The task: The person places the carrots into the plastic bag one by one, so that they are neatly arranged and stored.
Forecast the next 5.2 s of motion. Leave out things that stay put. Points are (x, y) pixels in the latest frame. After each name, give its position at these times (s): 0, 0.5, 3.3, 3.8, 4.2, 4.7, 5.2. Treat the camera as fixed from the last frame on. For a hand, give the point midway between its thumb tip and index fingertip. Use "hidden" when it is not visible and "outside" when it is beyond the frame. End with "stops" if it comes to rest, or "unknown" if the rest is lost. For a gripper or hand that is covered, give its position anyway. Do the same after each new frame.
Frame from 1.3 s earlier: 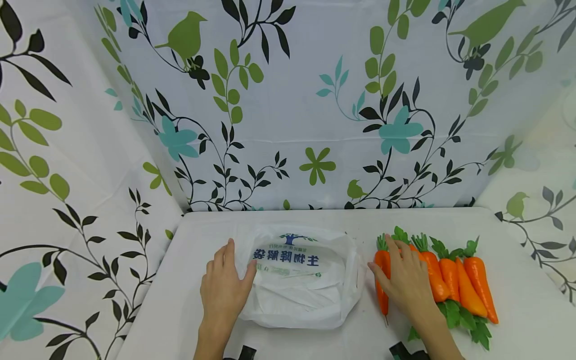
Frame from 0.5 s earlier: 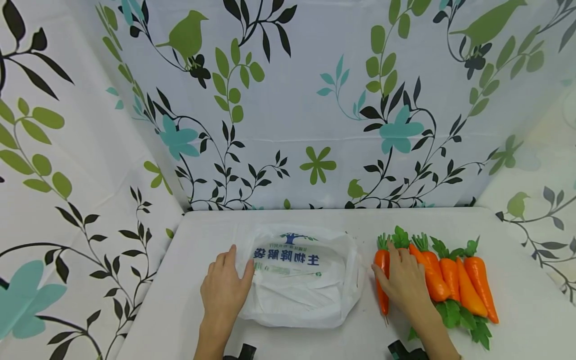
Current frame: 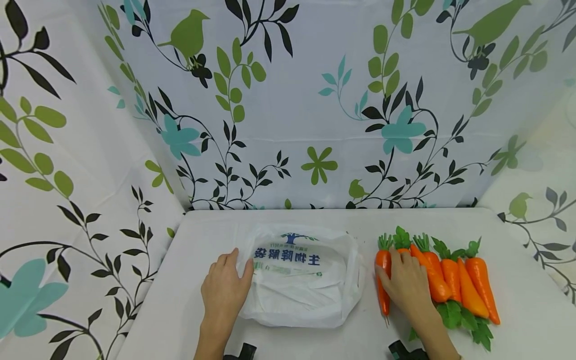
orange carrot with thin green stalks: (383, 279) (382, 277) (380, 262) (384, 255) (385, 251) (383, 246) (373, 242)
right hand: (379, 258) (378, 261) (377, 260) (381, 254) (382, 251) (379, 245) (369, 241)

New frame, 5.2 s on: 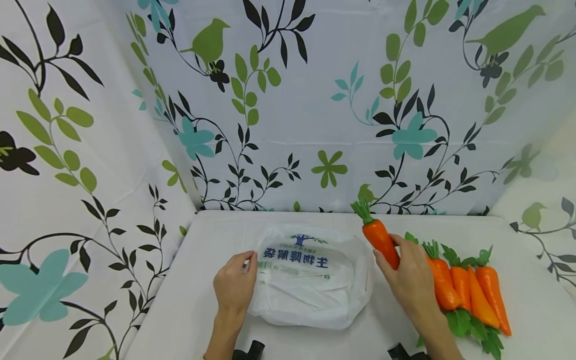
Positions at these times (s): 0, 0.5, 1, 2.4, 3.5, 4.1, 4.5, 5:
orange carrot with thin green stalks: (383, 245) (362, 242) (340, 243) (302, 259) stops
right hand: (378, 244) (357, 242) (336, 245) (298, 261) (304, 257) (301, 258) stops

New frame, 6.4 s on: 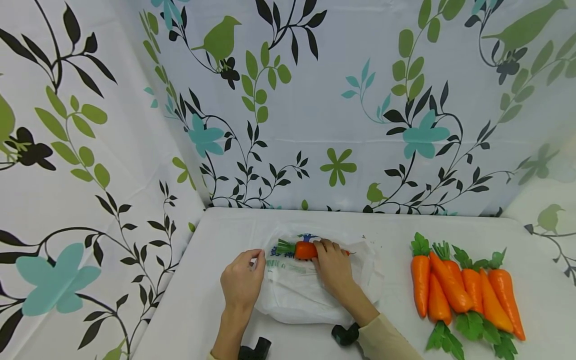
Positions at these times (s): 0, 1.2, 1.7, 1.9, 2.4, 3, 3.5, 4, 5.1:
right hand: (309, 250) (307, 250) (306, 252) (305, 253) (310, 255) (327, 250) (353, 238) (378, 232) (432, 225)

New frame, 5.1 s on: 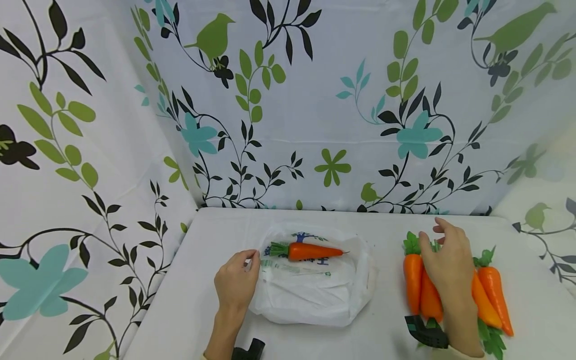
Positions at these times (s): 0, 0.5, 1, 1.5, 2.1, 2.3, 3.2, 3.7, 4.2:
right hand: (425, 225) (438, 229) (443, 235) (448, 242) (444, 254) (443, 257) (436, 269) stops

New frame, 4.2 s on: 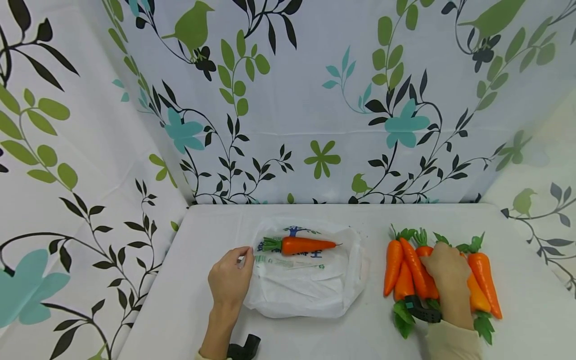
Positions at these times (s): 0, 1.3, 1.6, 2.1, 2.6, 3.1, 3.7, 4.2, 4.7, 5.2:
orange carrot with thin green stalks: (428, 266) (436, 240) (435, 237) (434, 231) (427, 227) (414, 226) (391, 227) (366, 232) (334, 241) (308, 249)
right hand: (424, 258) (428, 235) (428, 230) (427, 224) (420, 219) (405, 217) (382, 220) (356, 227) (323, 239) (295, 248)

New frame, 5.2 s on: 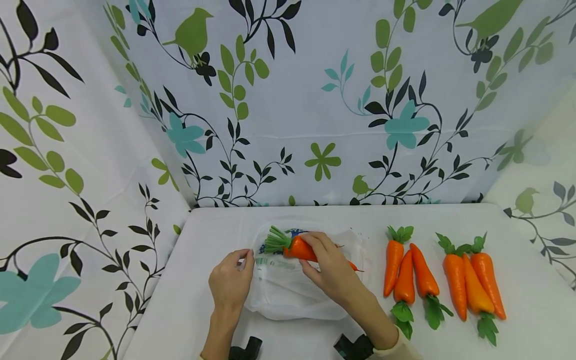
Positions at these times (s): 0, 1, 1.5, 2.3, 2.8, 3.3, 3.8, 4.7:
orange carrot with thin green stalks: (309, 251) (302, 256) stops
right hand: (296, 250) (286, 258) (287, 259) (286, 260) (286, 262) (286, 261) (287, 260) (289, 257)

